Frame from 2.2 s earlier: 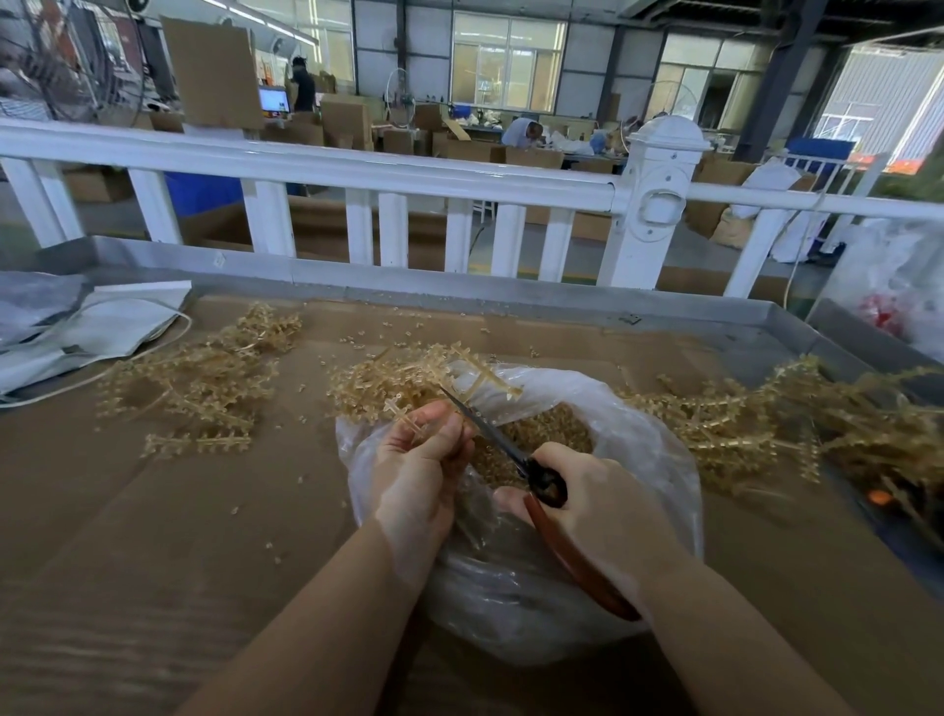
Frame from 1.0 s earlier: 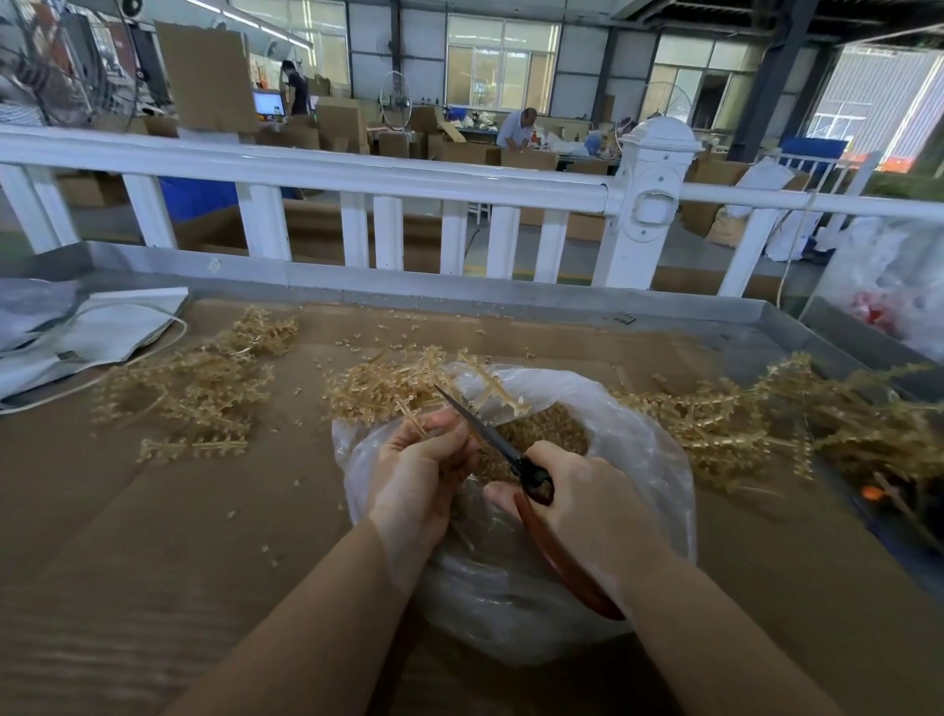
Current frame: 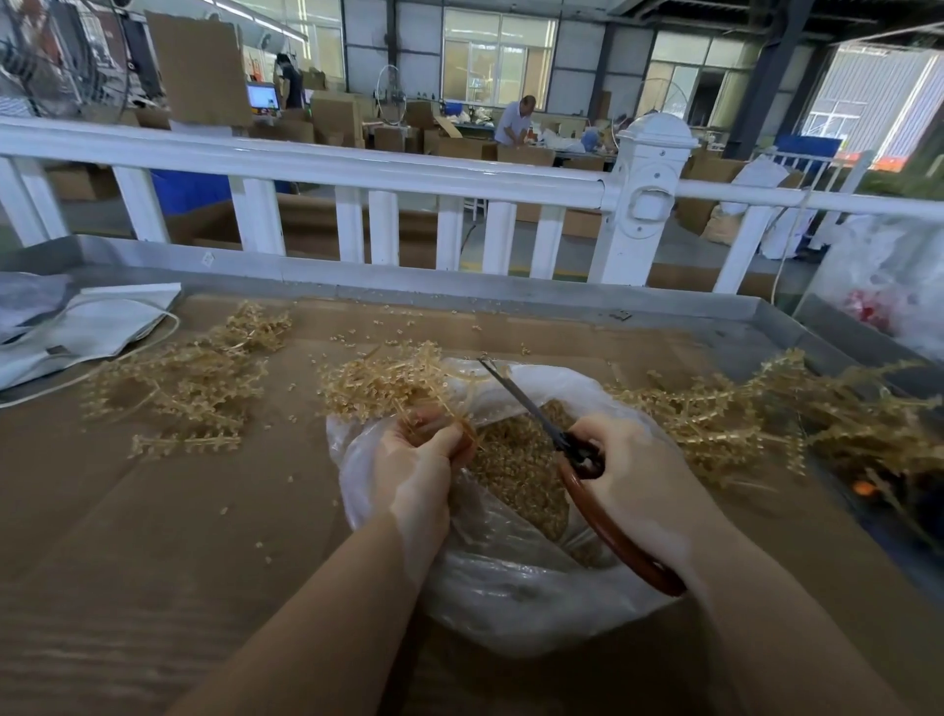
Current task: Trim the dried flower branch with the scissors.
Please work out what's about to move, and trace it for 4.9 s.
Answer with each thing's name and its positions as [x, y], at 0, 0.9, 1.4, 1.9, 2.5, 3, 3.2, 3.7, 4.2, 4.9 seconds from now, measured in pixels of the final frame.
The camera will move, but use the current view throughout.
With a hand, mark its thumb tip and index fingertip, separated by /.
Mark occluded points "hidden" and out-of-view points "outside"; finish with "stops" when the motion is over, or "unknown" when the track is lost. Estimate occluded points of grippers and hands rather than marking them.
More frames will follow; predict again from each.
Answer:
red-handled scissors: [578, 456] [588, 418] [515, 426] [518, 420] [513, 423] [535, 462] [538, 469] [535, 479] stops
golden dried flower branch: [447, 410] [460, 411] [464, 419] [460, 419] [460, 419] [439, 426] [439, 426] [440, 426] [441, 424] [444, 419]
left hand: [457, 425]/[443, 411] [462, 425]/[444, 422] [493, 443]/[469, 436] [490, 443]/[465, 438] [498, 447]/[469, 447] [458, 425]/[433, 426] [457, 427]/[432, 426] [459, 428]/[431, 428] [461, 425]/[434, 428] [463, 431]/[448, 412]
right hand: [546, 447]/[554, 453] [560, 414]/[560, 405] [491, 434]/[489, 405] [496, 429]/[496, 396] [493, 431]/[492, 405] [490, 475]/[504, 439] [498, 485]/[510, 450] [500, 485]/[509, 457] [505, 490]/[521, 477] [493, 490]/[514, 475]

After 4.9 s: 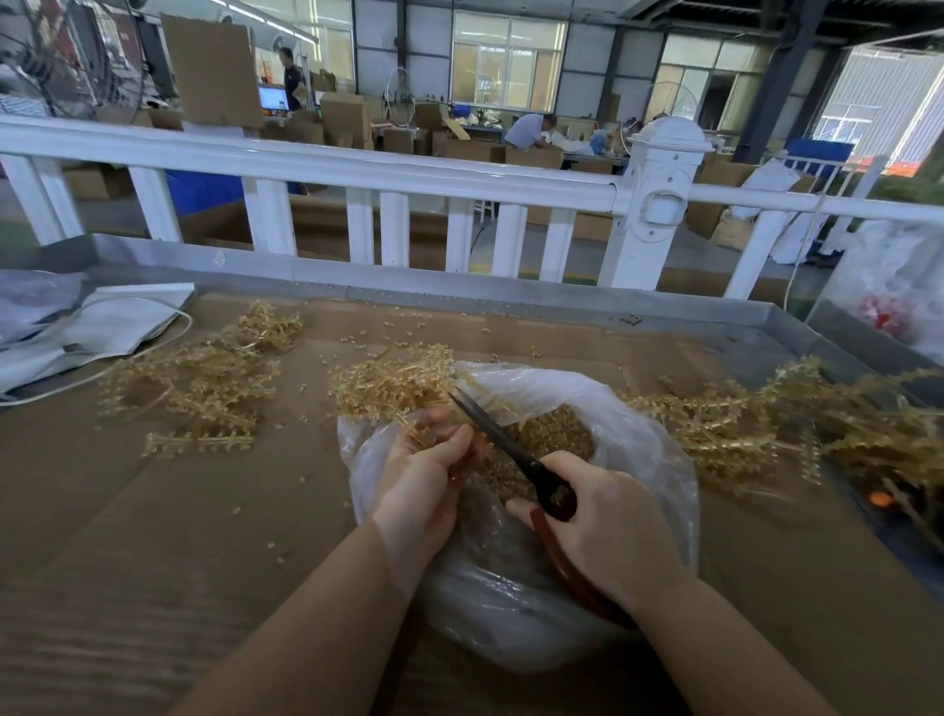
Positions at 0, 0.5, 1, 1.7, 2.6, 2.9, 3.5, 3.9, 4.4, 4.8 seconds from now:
red-handled scissors: [550, 489] [547, 483] [536, 482] [516, 477] [524, 482] [524, 479] [516, 471] [526, 464] [537, 441] [573, 424]
golden dried flower branch: [454, 422] [453, 416] [453, 419] [453, 415] [456, 417] [456, 416] [463, 418] [471, 418] [484, 434] [508, 428]
left hand: [473, 434]/[458, 415] [473, 423]/[462, 422] [467, 423]/[465, 418] [469, 423]/[478, 418] [471, 423]/[476, 422] [472, 422]/[477, 423] [477, 424]/[486, 432] [480, 424]/[484, 428] [475, 446]/[480, 413] [510, 461]/[507, 447]
right hand: [504, 495]/[524, 479] [499, 486]/[527, 485] [489, 481]/[519, 477] [467, 476]/[503, 474] [478, 474]/[515, 481] [477, 474]/[514, 479] [468, 462]/[505, 470] [475, 456]/[506, 467] [511, 446]/[514, 428] [548, 427]/[551, 403]

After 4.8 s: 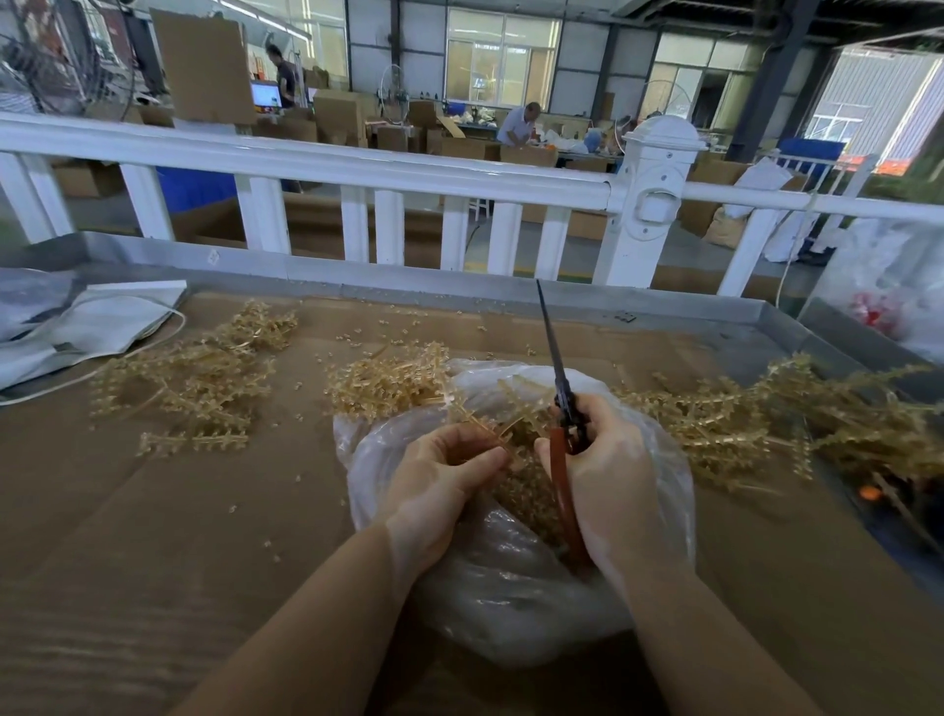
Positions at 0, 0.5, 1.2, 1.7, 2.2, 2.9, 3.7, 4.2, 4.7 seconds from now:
red-handled scissors: [569, 424] [540, 460] [538, 476] [545, 472] [543, 470] [542, 470] [564, 478] [557, 496] [546, 500]
golden dried flower branch: [504, 428] [476, 443] [487, 445] [491, 449] [491, 452] [486, 447] [469, 412] [454, 375] [462, 379]
left hand: [506, 461]/[503, 447] [458, 429]/[454, 413] [482, 439]/[485, 424] [489, 442]/[491, 423] [490, 455]/[492, 429] [491, 455]/[475, 422] [478, 427]/[467, 389] [454, 402]/[441, 355] [464, 414]/[452, 369]
right hand: [545, 427]/[547, 403] [501, 464]/[521, 446] [498, 484]/[521, 456] [504, 483]/[526, 451] [506, 483]/[527, 444] [505, 485]/[528, 443] [514, 481]/[533, 464] [503, 492]/[546, 512] [494, 492]/[536, 516]

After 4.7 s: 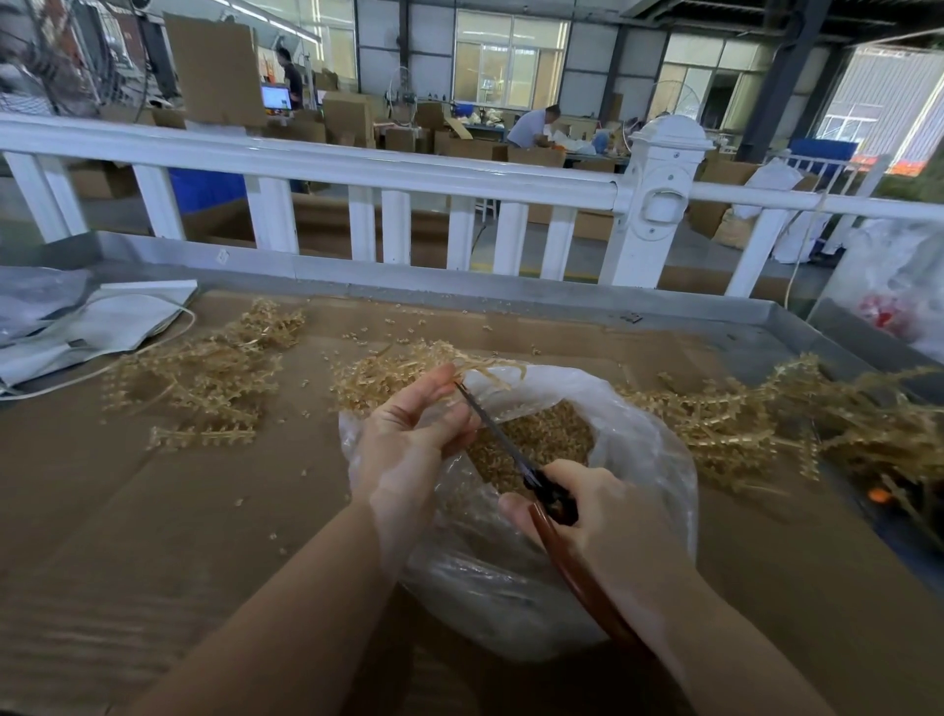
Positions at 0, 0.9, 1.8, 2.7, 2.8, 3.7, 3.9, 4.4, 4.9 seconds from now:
red-handled scissors: [549, 496] [550, 495] [549, 499] [552, 483] [551, 485] [535, 483] stops
golden dried flower branch: [466, 376] [479, 384] [466, 401] [472, 407] [471, 406] [468, 406] [468, 406] [469, 409] [472, 416]
left hand: [468, 411]/[456, 366] [480, 414]/[468, 368] [474, 433]/[466, 399] [474, 435]/[467, 400] [469, 423]/[469, 400] [469, 427]/[467, 415] [470, 425]/[465, 413] [471, 431]/[465, 421] [472, 431]/[466, 412]
right hand: [497, 488]/[539, 513] [502, 481]/[535, 515] [495, 501]/[540, 507] [503, 484]/[543, 499] [500, 487]/[545, 501] [487, 489]/[528, 490] stops

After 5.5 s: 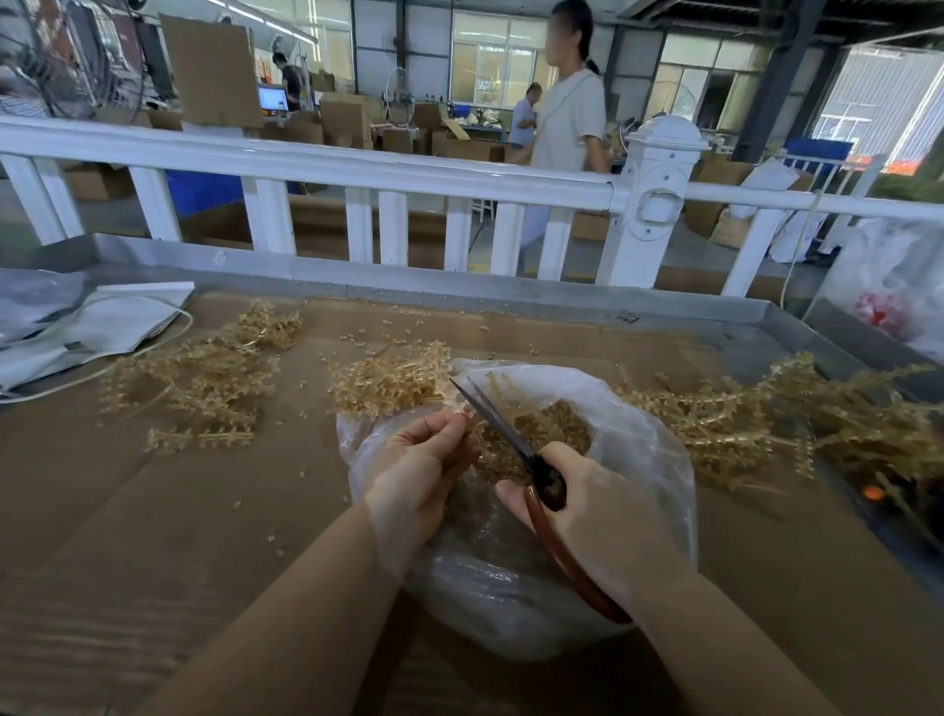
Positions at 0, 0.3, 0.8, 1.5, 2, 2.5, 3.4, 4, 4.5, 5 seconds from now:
red-handled scissors: [543, 478] [537, 481] [535, 481] [533, 483] [534, 484] [529, 481] [526, 482] [515, 473] [530, 459] [523, 467]
golden dried flower branch: [469, 409] [465, 410] [465, 409] [468, 412] [464, 411] [467, 412] [469, 413] [474, 421] [469, 437] [447, 405]
left hand: [468, 421]/[466, 418] [466, 426]/[465, 422] [468, 430]/[472, 427] [471, 430]/[469, 427] [467, 428]/[471, 423] [468, 426]/[473, 425] [466, 415]/[469, 420] [473, 425]/[470, 433] [451, 419]/[458, 422] [421, 371]/[429, 378]
right hand: [495, 476]/[533, 489] [490, 483]/[520, 474] [484, 484]/[528, 484] [482, 476]/[523, 489] [483, 490]/[528, 490] [474, 480]/[519, 484] [474, 476]/[511, 485] [469, 456]/[502, 477] [492, 453]/[517, 455] [509, 470]/[527, 452]

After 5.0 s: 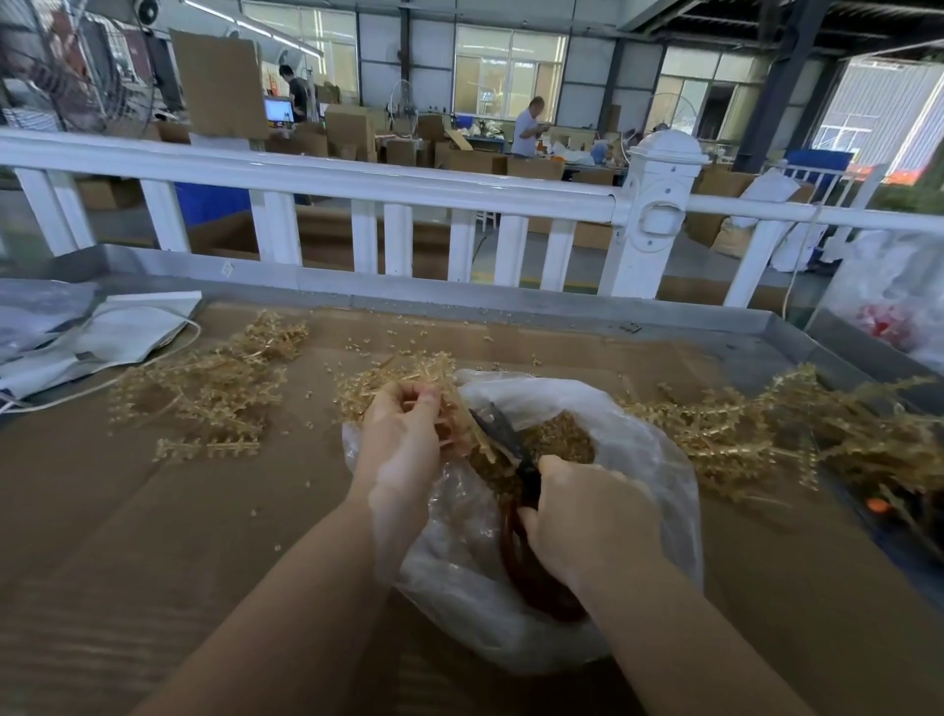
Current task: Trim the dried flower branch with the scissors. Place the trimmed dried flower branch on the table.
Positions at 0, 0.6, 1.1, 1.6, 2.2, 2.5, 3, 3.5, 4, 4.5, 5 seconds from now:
golden dried flower branch: [453, 418] [559, 387] [590, 395] [656, 396] [635, 405] [663, 411] [663, 411] hidden hidden hidden hidden
golden dried flower branch: hidden hidden hidden hidden hidden hidden [438, 389] [445, 391] [462, 404] [529, 383] [520, 417]
left hand: [427, 383]/[435, 391] [549, 407]/[565, 379] [548, 422]/[548, 403] [546, 455]/[536, 443] [531, 438]/[532, 435] [446, 384]/[448, 372] [442, 393]/[449, 378] [438, 374]/[425, 375] [473, 413]/[467, 376] [442, 402]/[460, 376] [487, 388]/[476, 386]
right hand: [514, 482]/[531, 465] [536, 419]/[521, 391] [593, 382]/[586, 375] [650, 402]/[665, 372] [656, 428]/[631, 375] [615, 431]/[575, 382] [619, 445]/[604, 434] [548, 419]/[522, 394] [474, 413]/[464, 412] [538, 386]/[531, 382] [554, 427]/[534, 415]

